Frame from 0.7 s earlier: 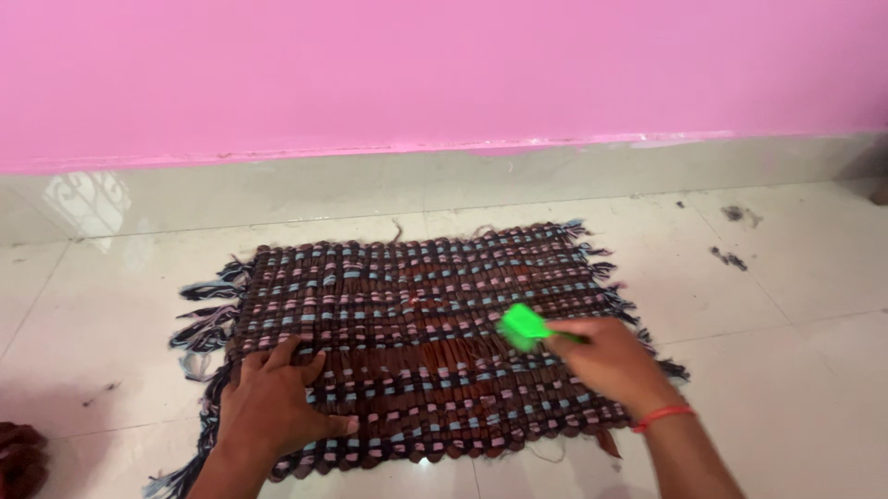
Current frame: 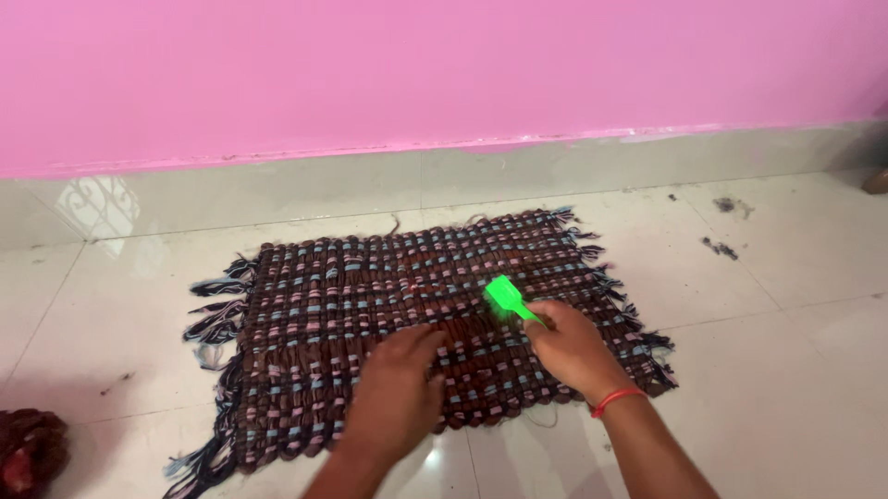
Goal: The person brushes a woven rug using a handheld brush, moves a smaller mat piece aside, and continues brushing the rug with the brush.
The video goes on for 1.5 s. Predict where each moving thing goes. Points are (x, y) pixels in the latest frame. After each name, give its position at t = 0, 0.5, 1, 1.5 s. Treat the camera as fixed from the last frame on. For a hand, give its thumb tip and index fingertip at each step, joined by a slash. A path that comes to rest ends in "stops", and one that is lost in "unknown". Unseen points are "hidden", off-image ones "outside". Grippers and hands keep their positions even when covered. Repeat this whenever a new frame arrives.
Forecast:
green handheld brush: (512, 301) (540, 333) (593, 343) (562, 383)
left hand: (440, 381)/(437, 331) (480, 376)/(430, 319) stops
right hand: (529, 320)/(528, 310) (562, 354)/(557, 352) (618, 340)/(595, 338) (595, 370)/(591, 378)

